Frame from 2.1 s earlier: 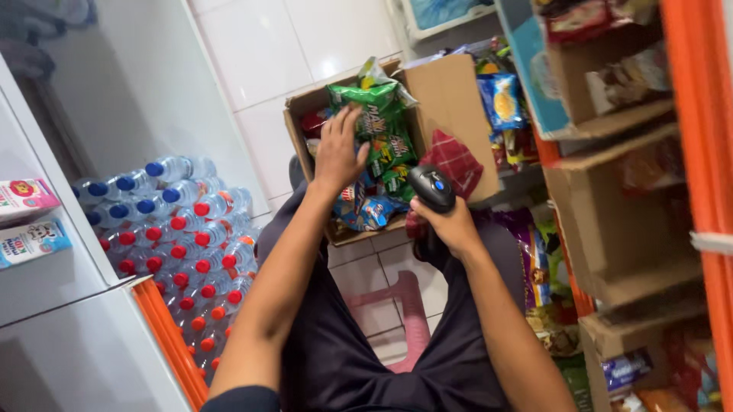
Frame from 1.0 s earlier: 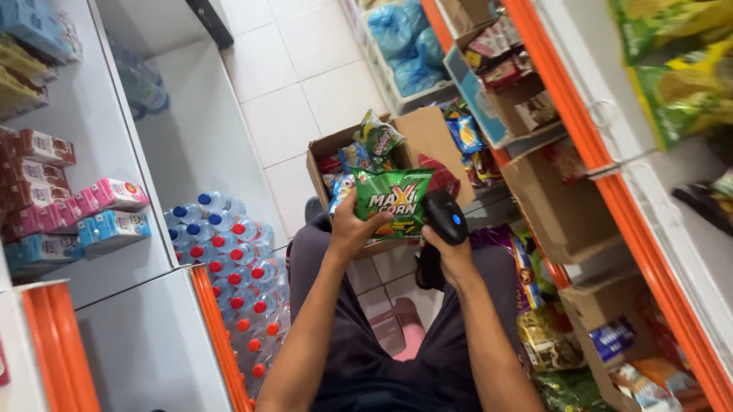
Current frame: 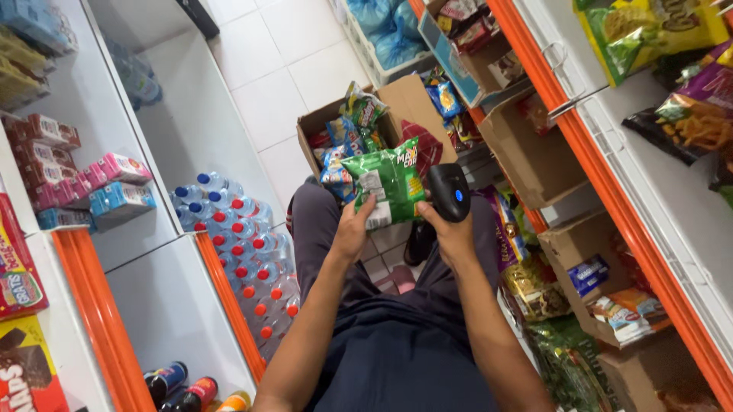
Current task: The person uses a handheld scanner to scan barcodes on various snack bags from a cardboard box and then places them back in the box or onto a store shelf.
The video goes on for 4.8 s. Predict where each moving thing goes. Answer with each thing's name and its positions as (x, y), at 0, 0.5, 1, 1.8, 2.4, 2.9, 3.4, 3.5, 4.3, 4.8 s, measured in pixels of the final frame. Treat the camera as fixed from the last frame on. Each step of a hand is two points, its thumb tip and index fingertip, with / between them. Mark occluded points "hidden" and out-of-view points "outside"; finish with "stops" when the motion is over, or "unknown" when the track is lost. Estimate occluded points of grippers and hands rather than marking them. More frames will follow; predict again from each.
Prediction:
black handheld barcode scanner: (449, 192) (465, 184) (407, 227) (474, 193) (468, 209) (474, 210) (585, 250) (641, 271) outside outside
green Maxi Corn snack bag: (386, 185) (393, 176) (376, 162) (403, 188) (412, 192) (418, 208) (529, 219) (579, 225) outside outside
left hand: (371, 199)/(383, 195) (396, 221)/(385, 172) (389, 209)/(369, 166) (391, 225)/(390, 202) (400, 212)/(404, 193) (412, 209)/(408, 210) (506, 239)/(510, 191) (549, 242)/(557, 190) outside outside
right hand: (422, 210)/(430, 191) (435, 193)/(443, 183) (390, 245)/(400, 226) (443, 209)/(453, 187) (441, 221)/(449, 207) (445, 218)/(459, 206) (540, 240)/(571, 230) (588, 250)/(621, 244) outside outside

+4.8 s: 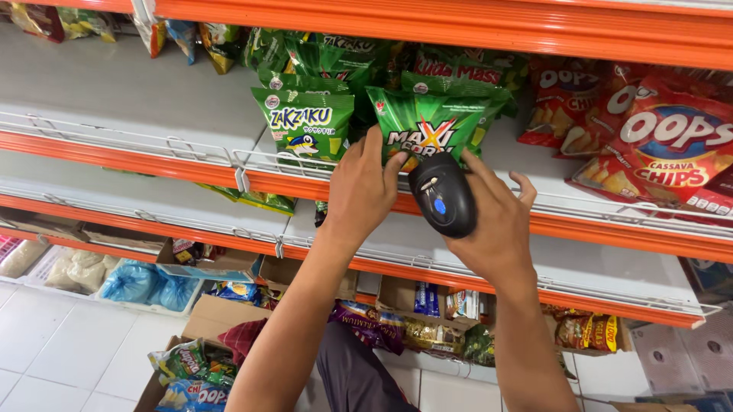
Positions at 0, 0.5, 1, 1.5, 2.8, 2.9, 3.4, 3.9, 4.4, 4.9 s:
black handheld barcode scanner: (443, 196) (434, 202) (325, 297) (231, 350) (211, 308) (215, 303) (217, 281) (205, 290) (197, 298) (203, 304)
green Maxi Corn snack bag: (426, 129) (418, 136) (430, 155) stops
white and green Japota chip bag: (181, 360) (181, 360) (181, 360) (181, 360) (165, 330) (170, 330) (188, 318) (187, 340) (159, 330) (148, 336)
left hand: (403, 154)/(386, 134) (409, 162)/(384, 153) (298, 270)/(290, 242) (179, 373)/(158, 369) (158, 343)/(129, 351) (164, 344)/(134, 359) (161, 337)/(158, 339) (160, 339)/(166, 334) (139, 343)/(150, 340) (145, 348)/(150, 346)
right hand: (436, 219)/(452, 180) (434, 231)/(443, 186) (317, 303)/(320, 262) (229, 371)/(230, 356) (199, 326)/(196, 307) (204, 321)/(206, 309) (209, 299)/(208, 293) (202, 312)/(200, 305) (195, 321)/(194, 309) (198, 320)/(199, 319)

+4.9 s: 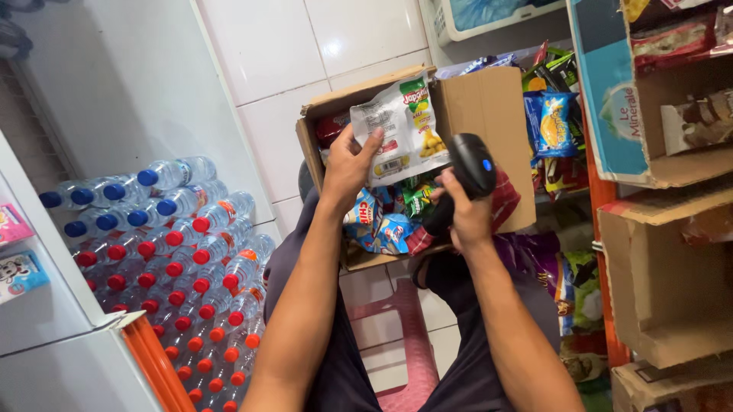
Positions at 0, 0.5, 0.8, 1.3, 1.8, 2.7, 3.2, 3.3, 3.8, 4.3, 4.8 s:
black handheld barcode scanner: (472, 166) (413, 255) (427, 332) outside outside outside outside hidden hidden outside (473, 295)
white and green Japota chip bag: (400, 130) (399, 173) (418, 257) outside outside hidden hidden hidden hidden hidden hidden
left hand: (381, 132)/(383, 125) (382, 183)/(382, 166) (392, 255)/(394, 232) outside outside unknown
right hand: (446, 175)/(447, 171) (400, 276)/(408, 260) (409, 353)/(421, 337) outside/(484, 390) outside outside outside outside unknown

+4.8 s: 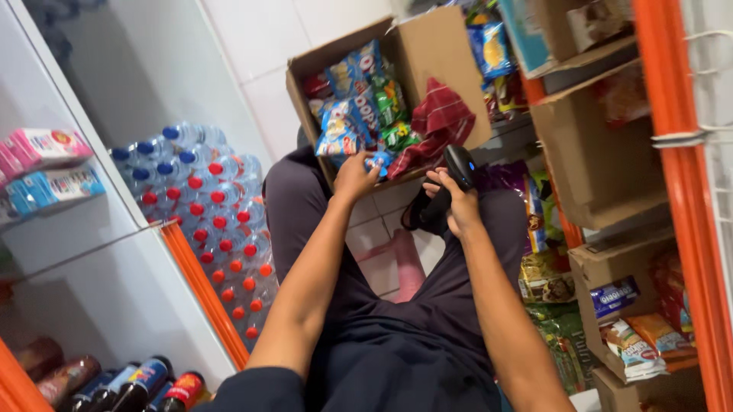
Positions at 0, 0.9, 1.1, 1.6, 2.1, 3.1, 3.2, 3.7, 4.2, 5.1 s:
black handheld barcode scanner: (459, 168) (456, 167) (463, 169) (468, 213) (487, 230) (482, 215) (478, 214) (435, 247) (413, 263) (597, 357)
green Maxi Corn snack bag: (399, 137) (385, 120) (384, 142) (402, 219) (415, 246) (420, 223) (414, 225) (387, 183) (393, 185) (583, 334)
left hand: (376, 169)/(369, 155) (385, 153)/(384, 145) (371, 178)/(368, 173) (383, 229)/(378, 198) (398, 255)/(388, 235) (393, 235)/(397, 214) (396, 233)/(400, 218) (372, 196)/(380, 196) (378, 198)/(389, 195) (542, 358)/(561, 300)
right hand: (444, 175)/(439, 170) (441, 175)/(437, 169) (445, 172)/(438, 167) (436, 233)/(441, 215) (457, 247)/(461, 239) (436, 229)/(448, 220) (437, 231)/(446, 221) (415, 266)/(430, 252) (398, 285)/(409, 269) (549, 346)/(582, 333)

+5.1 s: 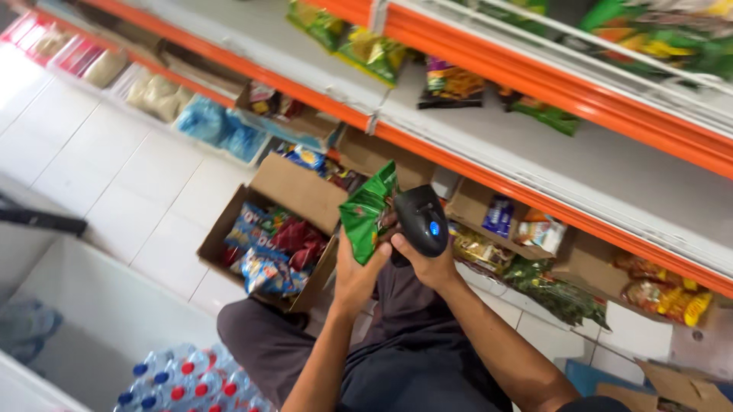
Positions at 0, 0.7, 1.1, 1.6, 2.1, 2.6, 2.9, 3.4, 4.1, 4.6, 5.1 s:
black handheld barcode scanner: (421, 220) outside outside outside outside (486, 194) (360, 210) (342, 233) (342, 216) (347, 193) (363, 198)
green Maxi Corn snack bag: (370, 211) outside outside outside outside stops
green Maxi Corn snack bag: (280, 215) (280, 215) (280, 215) (280, 215) (280, 215) (280, 215) (280, 215) (280, 215) (274, 194) (325, 213) (340, 228)
red checkered cloth: (298, 243) (298, 243) (298, 243) (298, 243) (298, 243) (298, 243) (298, 243) (311, 227) (304, 223) stops
left hand: (386, 245)/(363, 209) (666, 180)/(654, 135) outside outside (727, 160)/outside (440, 191)/(446, 173) (335, 242)/(327, 229) (295, 232)/(286, 228) (278, 205)/(270, 203) (325, 242)/(318, 229) (327, 251)/(299, 226)
right hand: (395, 238)/(403, 216) (731, 204)/outside outside outside outside (452, 207)/(463, 183) (350, 229)/(344, 219) (337, 247)/(336, 245) (336, 228)/(336, 227) (331, 202)/(329, 197) (350, 223)/(344, 215)

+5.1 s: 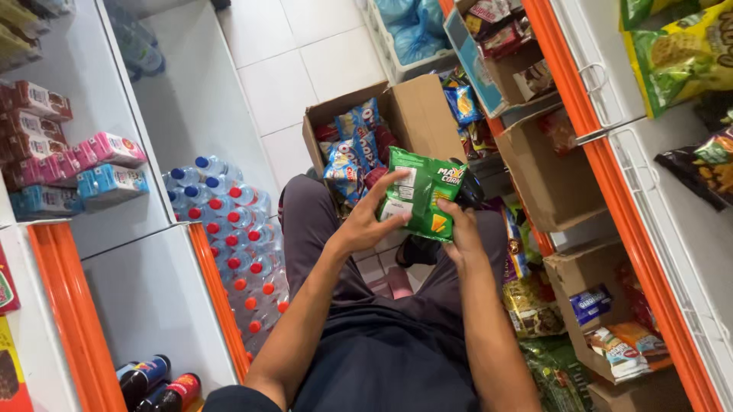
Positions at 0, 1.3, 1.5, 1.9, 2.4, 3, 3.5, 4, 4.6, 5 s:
black handheld barcode scanner: (471, 189) (411, 231) (433, 219) (496, 202) (574, 264) outside outside outside outside outside
green Maxi Corn snack bag: (420, 193) (376, 160) (381, 161) (425, 208) (502, 223) outside outside hidden hidden hidden
left hand: (407, 216)/(400, 171) (387, 208)/(370, 162) (383, 203)/(374, 171) (401, 230)/(408, 212) (495, 266)/(498, 207) outside outside outside outside outside
right hand: (441, 202)/(438, 188) (393, 257)/(403, 250) (410, 241)/(415, 240) (448, 223)/(467, 199) (528, 259)/(539, 246) outside outside outside outside outside

